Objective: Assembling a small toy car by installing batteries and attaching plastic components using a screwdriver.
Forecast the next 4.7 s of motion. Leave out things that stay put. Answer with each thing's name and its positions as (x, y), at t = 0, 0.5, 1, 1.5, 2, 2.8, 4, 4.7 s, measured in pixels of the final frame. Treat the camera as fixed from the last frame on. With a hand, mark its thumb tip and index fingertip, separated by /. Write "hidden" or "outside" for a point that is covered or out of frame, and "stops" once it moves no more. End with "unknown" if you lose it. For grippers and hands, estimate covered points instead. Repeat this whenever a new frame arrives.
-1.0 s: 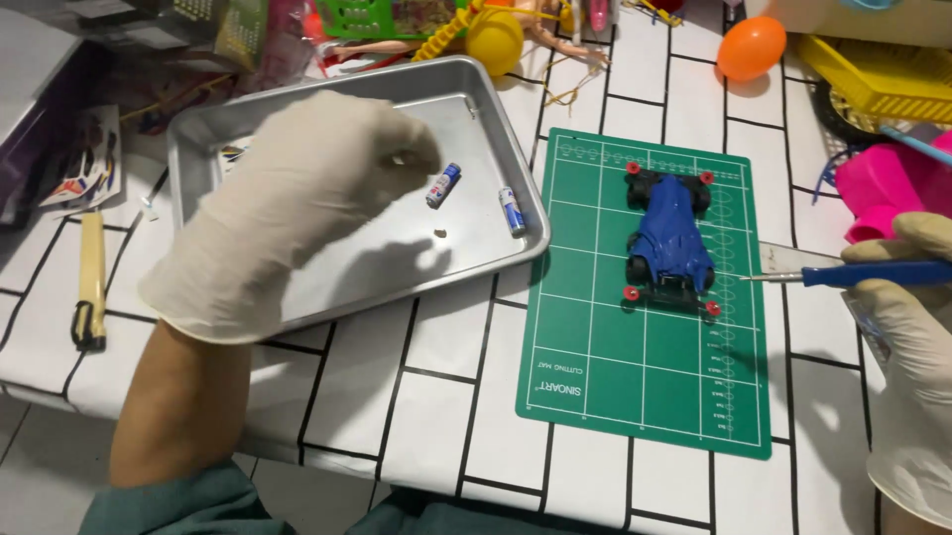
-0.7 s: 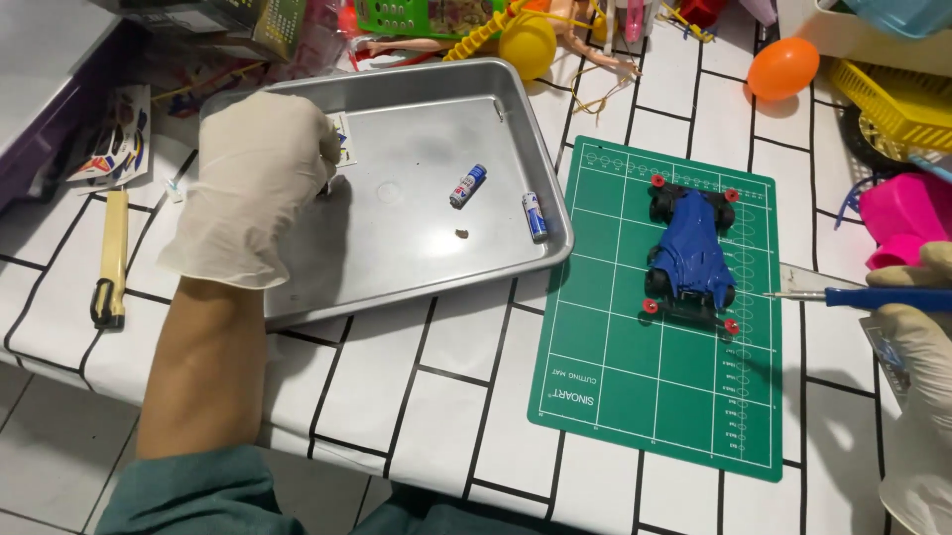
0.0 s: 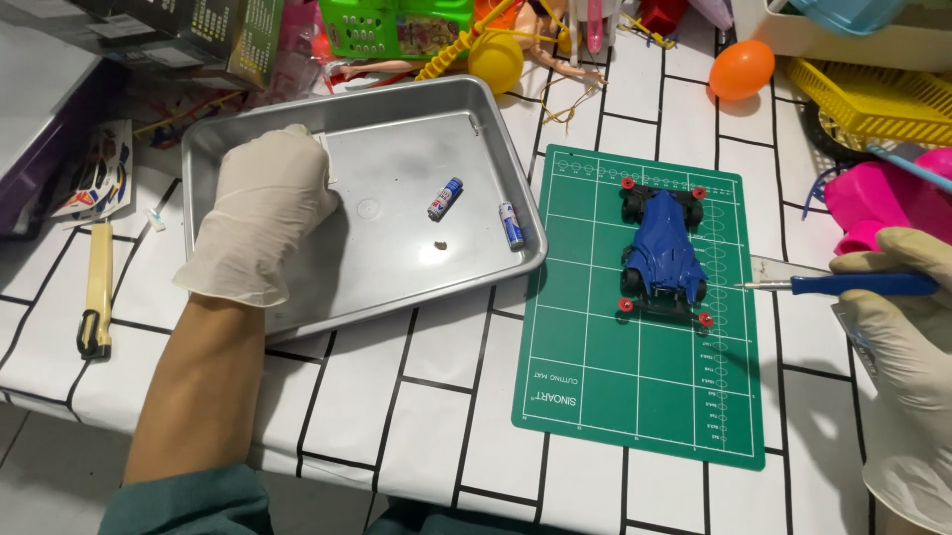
blue-handled screwdriver: (840, 284) (802, 219) (767, 278) (760, 282) (753, 292) (743, 301) (755, 294) (752, 296)
left hand: (316, 190)/(300, 159) (666, 272)/(677, 273) (657, 287)/(657, 287) (658, 286)/(656, 285) (655, 286)/(655, 286) (655, 286)/(653, 280) (671, 286)/(668, 274) (673, 290)/(664, 277)
right hand: (845, 291)/(883, 239) (819, 220)/(867, 160) (776, 287)/(815, 229) (767, 292)/(803, 237) (755, 297)/(794, 252) (743, 305)/(765, 276) (753, 304)/(799, 257) (747, 303)/(791, 259)

